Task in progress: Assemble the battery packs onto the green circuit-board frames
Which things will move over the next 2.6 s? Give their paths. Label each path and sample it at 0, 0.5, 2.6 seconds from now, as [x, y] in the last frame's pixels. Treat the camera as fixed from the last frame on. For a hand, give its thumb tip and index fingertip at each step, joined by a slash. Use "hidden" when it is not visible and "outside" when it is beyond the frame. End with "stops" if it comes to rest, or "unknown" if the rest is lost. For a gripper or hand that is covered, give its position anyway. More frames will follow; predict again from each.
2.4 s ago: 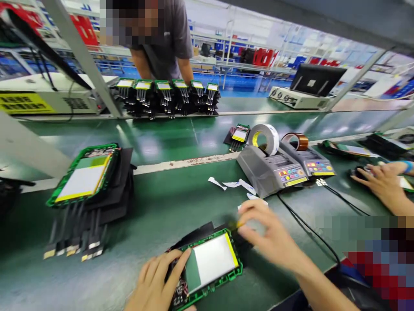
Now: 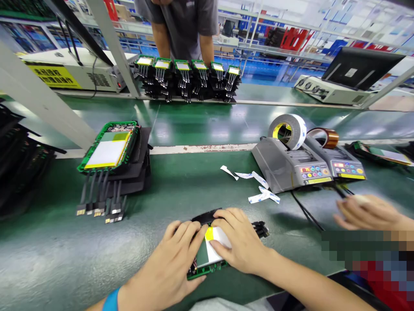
green circuit-board frame with fitted battery: [212, 247] [207, 247] [148, 193]
small yellow tape piece: [209, 233] [207, 235] [159, 184]
left hand: [202, 272]/[208, 230] [191, 266]/[189, 227] [31, 225]/[8, 195]
right hand: [214, 242]/[213, 228] [216, 258]/[207, 228] [145, 216]/[150, 179]

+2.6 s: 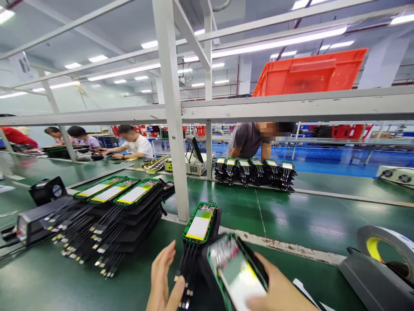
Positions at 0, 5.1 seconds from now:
left hand: [178, 269]/[175, 243] outside
right hand: [240, 303]/[235, 260] outside

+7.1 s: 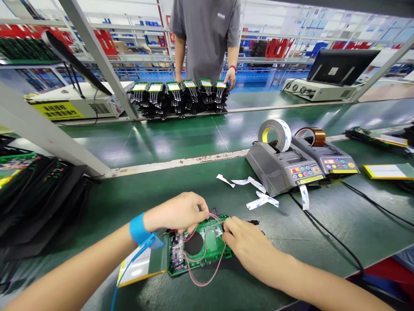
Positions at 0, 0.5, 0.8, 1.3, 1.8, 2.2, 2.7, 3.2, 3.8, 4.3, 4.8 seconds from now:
green circuit-board frame with pink wires: [201, 245] [204, 241] [203, 238] [202, 239] [205, 240] [206, 239] [203, 240] [206, 239] stops
left hand: [210, 217]/[207, 223] [206, 228]/[207, 230] [181, 264]/[199, 259] [178, 264]/[204, 265] [191, 264]/[203, 261] [193, 265]/[203, 259] [191, 258]/[198, 269] [185, 257]/[212, 256] [189, 256]/[210, 262] unknown
right hand: [230, 238]/[231, 246] [233, 236]/[229, 242] [233, 241]/[225, 248] [236, 257]/[235, 249] [232, 257]/[238, 250] [232, 255]/[232, 248] [234, 263]/[235, 251] [233, 262]/[235, 249] [232, 263]/[234, 249] [237, 261]/[235, 245] [314, 202]/[315, 205]

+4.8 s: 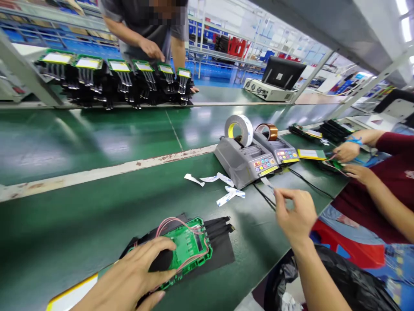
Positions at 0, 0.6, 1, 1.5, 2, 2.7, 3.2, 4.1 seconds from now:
green circuit-board frame with pink wires: [176, 256] [174, 260] [168, 262] [172, 260] stops
white-backed adhesive tape strip: [268, 183] [183, 262] [181, 260] [181, 256] stops
left hand: [156, 289]/[175, 267] [153, 299]/[176, 282] [155, 295]/[179, 277] [155, 298]/[178, 284] [155, 297]/[177, 285] stops
right hand: [273, 191]/[275, 193] [176, 269]/[178, 256] [180, 274]/[172, 250] [176, 231]/[170, 221] [172, 248]/[177, 247] [170, 242]/[175, 241] [172, 239]/[172, 246] [171, 245]/[174, 245]

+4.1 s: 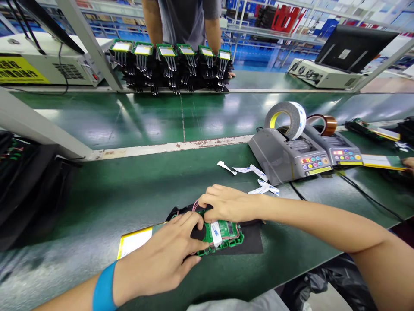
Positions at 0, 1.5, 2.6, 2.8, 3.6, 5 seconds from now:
silver battery pack with yellow edges: [140, 243] [140, 243] [140, 243] [140, 243] [140, 243] [165, 247]
white-backed adhesive tape strip: [216, 232] [237, 179] stops
left hand: [196, 257]/[211, 254] [188, 220]/[192, 219] [194, 219]/[211, 214] [197, 222]/[211, 213] [188, 228]/[201, 219] [150, 276]/[177, 233]
right hand: [208, 219]/[208, 221] [229, 217]/[221, 204] [232, 209]/[224, 205] [232, 208]/[223, 204] [222, 234]/[213, 212] [169, 294]/[164, 213]

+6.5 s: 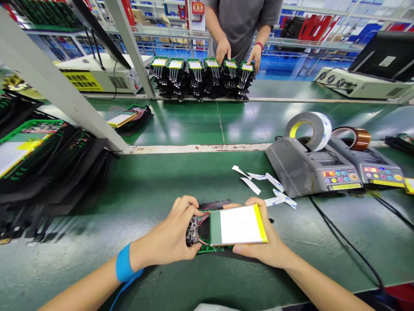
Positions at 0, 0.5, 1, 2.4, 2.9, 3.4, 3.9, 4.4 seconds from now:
green circuit-board frame with pink wires: [219, 232] [222, 230] [221, 229] [214, 233] [214, 232] [214, 232] [209, 232] [210, 232]
silver battery pack with yellow edges: [238, 225] [233, 227] [226, 228] [223, 228] [223, 227] [223, 228] [221, 228] [218, 227]
left hand: [194, 242]/[203, 220] [194, 238]/[200, 224] [192, 238]/[199, 225] [178, 238]/[188, 244] [184, 238]/[198, 237] [185, 245]/[201, 238] [184, 261]/[198, 236] [184, 259]/[199, 238]
right hand: [236, 251]/[247, 211] [238, 252]/[231, 208] [227, 246]/[219, 216] [225, 246]/[218, 220] [224, 246]/[219, 219] [225, 245]/[220, 219] [223, 245]/[218, 218] [219, 253]/[213, 216]

